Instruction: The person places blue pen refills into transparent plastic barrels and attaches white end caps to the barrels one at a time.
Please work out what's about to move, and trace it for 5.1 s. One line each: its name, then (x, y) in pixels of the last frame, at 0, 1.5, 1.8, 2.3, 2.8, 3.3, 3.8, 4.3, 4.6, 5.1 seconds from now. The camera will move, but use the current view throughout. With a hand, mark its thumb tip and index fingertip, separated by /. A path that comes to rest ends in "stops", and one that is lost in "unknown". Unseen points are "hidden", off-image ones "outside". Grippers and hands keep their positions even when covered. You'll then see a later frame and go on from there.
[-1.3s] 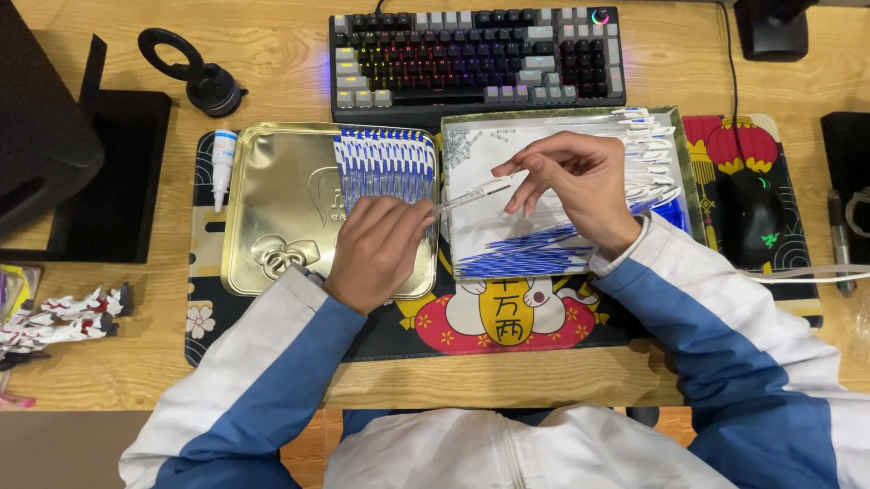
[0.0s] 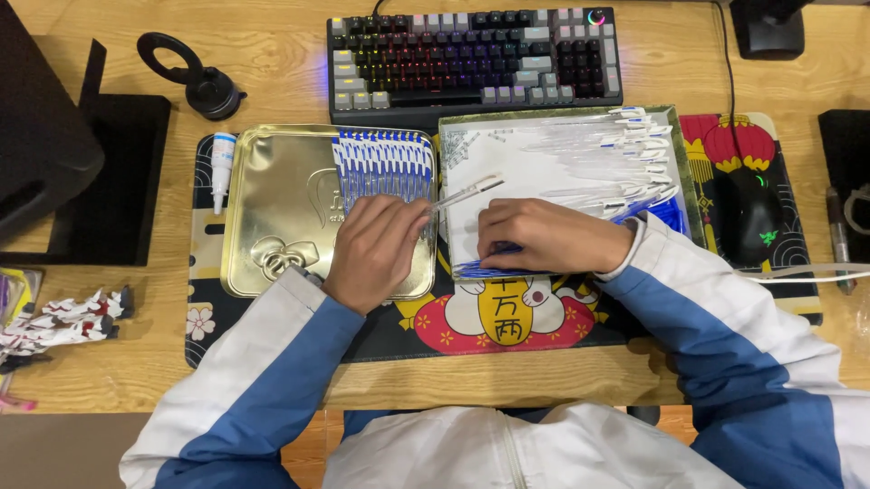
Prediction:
clear pen barrel with white clip: (457, 197) (457, 195) (458, 196) (456, 200) (457, 199) (460, 199) (457, 198) (457, 201) (466, 208) (468, 212)
blue pen refill: hidden (591, 146) (559, 154) (444, 204) (444, 203) (447, 204) (445, 203) (447, 206) (454, 212) (457, 215)
blue pen end cap: hidden hidden hidden hidden hidden hidden hidden (632, 208) (543, 200) (535, 211)
right hand: (479, 266)/(486, 262) (552, 166)/(535, 167) (521, 203)/(496, 174) (653, 250)/(640, 237) (643, 246)/(639, 239) (652, 241)/(645, 243) (653, 238)/(646, 230) (622, 225)/(611, 208) (548, 209)/(527, 200) (540, 216)/(524, 213)

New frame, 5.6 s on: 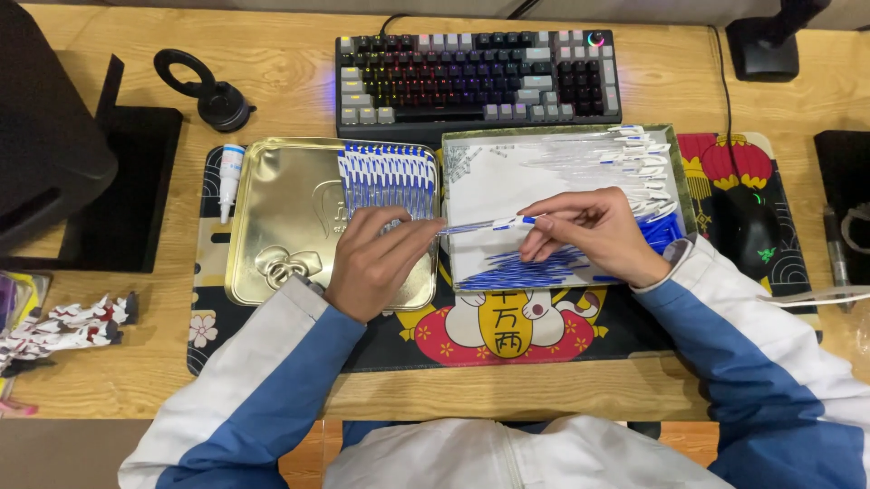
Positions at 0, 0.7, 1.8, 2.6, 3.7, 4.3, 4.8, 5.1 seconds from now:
clear pen barrel with white clip: (473, 227) (479, 240) (486, 263) (489, 259) (461, 231) (327, 196) (332, 197) (336, 199)
blue pen refill: (461, 228) (468, 242) (473, 262) (476, 258) (453, 236) hidden hidden hidden
blue pen end cap: (533, 220) (544, 226) (556, 271) (559, 256) (497, 209) hidden hidden hidden
left hand: (428, 240)/(444, 224) (438, 252)/(451, 239) (449, 264)/(459, 250) (452, 263)/(460, 251) (443, 255)/(455, 229) (326, 202)/(317, 178) (343, 208)/(321, 181) (349, 208)/(331, 185)
right hand: (536, 223)/(519, 215) (529, 224)/(522, 223) (595, 272)/(507, 261) (530, 267)/(509, 248) (521, 237)/(498, 204) (525, 231)/(495, 207) (525, 234)/(495, 209) (522, 237)/(491, 217)

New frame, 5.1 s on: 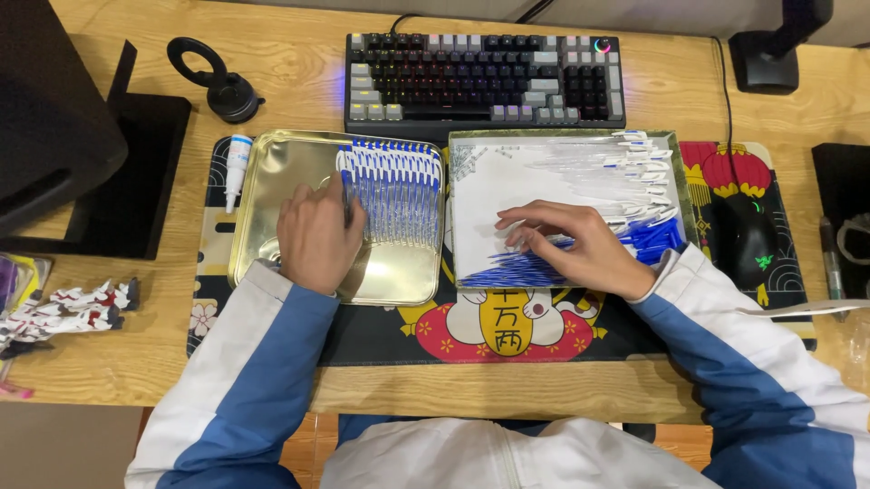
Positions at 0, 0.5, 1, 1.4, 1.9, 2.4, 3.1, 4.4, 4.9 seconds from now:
clear pen barrel with white clip: hidden hidden hidden hidden hidden (529, 209) (461, 238) (481, 218) (481, 221)
left hand: (355, 202)/(338, 179) (359, 200)/(347, 175) (368, 198)/(354, 174) (376, 190)/(356, 167) (376, 187)/(359, 164) (394, 208)/(402, 177) (447, 254)/(464, 234) (431, 238)/(443, 222) (431, 237)/(443, 222)
right hand: (527, 235)/(497, 215) (526, 235)/(496, 220) (557, 197)/(543, 190) (578, 185)/(571, 174) (576, 180)/(576, 172) (533, 210)/(521, 208) (470, 249)/(452, 244) (497, 217)/(477, 185) (506, 193)/(501, 165)

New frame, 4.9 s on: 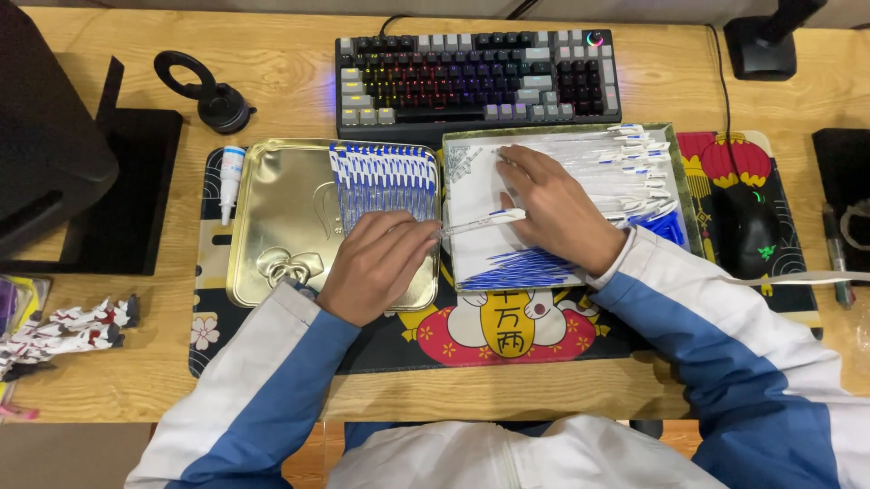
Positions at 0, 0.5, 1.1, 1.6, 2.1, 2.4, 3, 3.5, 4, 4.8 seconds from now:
clear pen barrel with white clip: (477, 224) (477, 225) (476, 223) (475, 224) (473, 220) (473, 220) (463, 204) stops
left hand: (427, 242)/(439, 227) (428, 243)/(440, 228) (428, 243)/(437, 229) (427, 242)/(435, 229) (427, 243)/(436, 226) (424, 238)/(433, 225) (417, 233)/(424, 217) stops
right hand: (502, 194)/(496, 165) (512, 195)/(495, 182) (507, 208)/(485, 197) (499, 209)/(479, 199) (508, 209)/(489, 190) (503, 216)/(480, 172) (523, 183)/(523, 150) (518, 185)/(518, 159) (516, 192)/(512, 171) (524, 162)/(499, 172)

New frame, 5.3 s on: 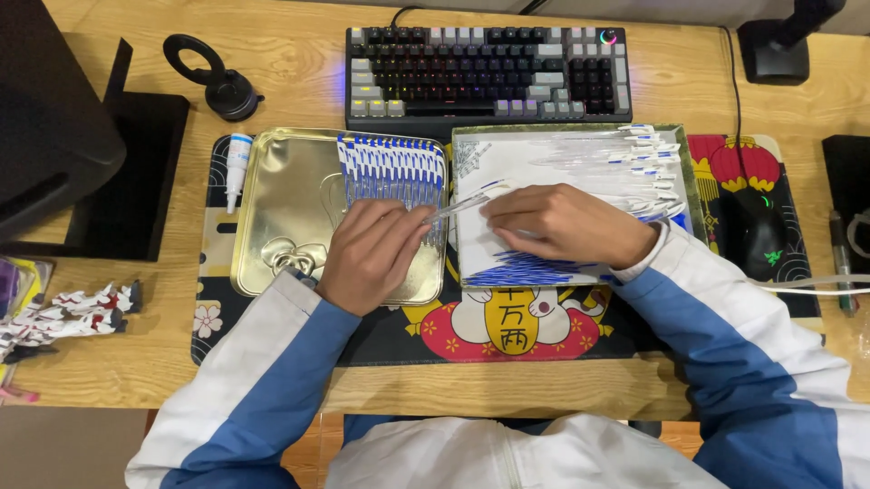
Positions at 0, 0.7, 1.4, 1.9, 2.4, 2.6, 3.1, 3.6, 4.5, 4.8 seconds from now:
clear pen barrel with white clip: (462, 204) (466, 199) (464, 197) (457, 194) (467, 203) (469, 203) (477, 214) (470, 218) (477, 223) (478, 223)
blue pen refill: hidden hidden (534, 254) (603, 265) (608, 177) (606, 177) (582, 194) (458, 223) stops
right hand: (490, 234)/(489, 231) (501, 261)/(491, 249) (511, 268)/(508, 263) (554, 249)/(553, 244) (566, 187)/(544, 191) (563, 189)/(539, 190) (530, 219)/(507, 197) (614, 262)/(608, 251) (656, 262)/(645, 256) (654, 258)/(648, 258)

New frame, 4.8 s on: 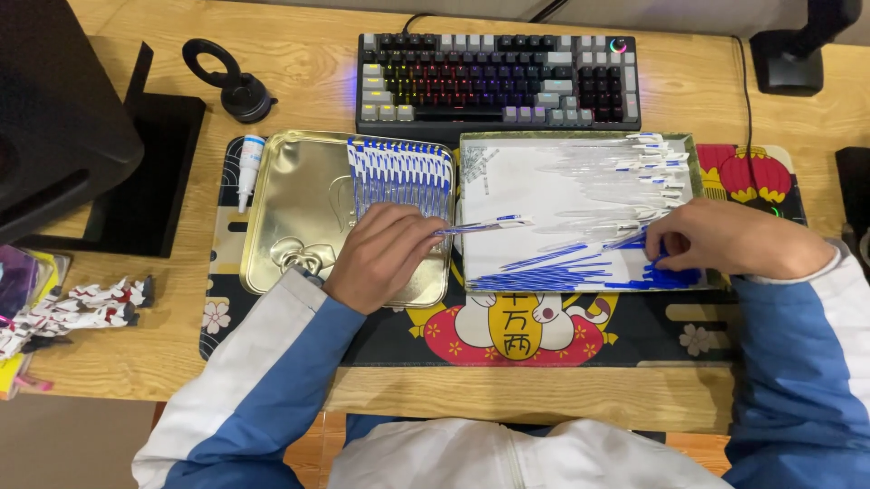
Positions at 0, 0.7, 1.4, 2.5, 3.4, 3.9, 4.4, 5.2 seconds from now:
clear pen barrel with white clip: (483, 227) (482, 223) (483, 225) (499, 238) (494, 231) (493, 234) (496, 243) (497, 243)
blue pen refill: (468, 228) (467, 226) (468, 228) (484, 241) (478, 232) (479, 237) (482, 244) (483, 244)
blue pen end cap: hidden (682, 246) (675, 232) (587, 230) (578, 219) (577, 226) (575, 244) (561, 238)
left hand: (438, 241)/(443, 225) (437, 239)/(442, 222) (436, 240)/(443, 224) (442, 246)/(457, 231) (440, 242)/(452, 228) (440, 243)/(454, 229) (443, 246)/(458, 233) (446, 249)/(461, 236)
right hand: (660, 266)/(654, 266) (670, 260)/(663, 253) (642, 253)/(627, 237) (559, 243)/(561, 238) (559, 230)/(558, 220) (554, 231)/(552, 223) (543, 258)/(547, 244) (546, 253)/(516, 235)

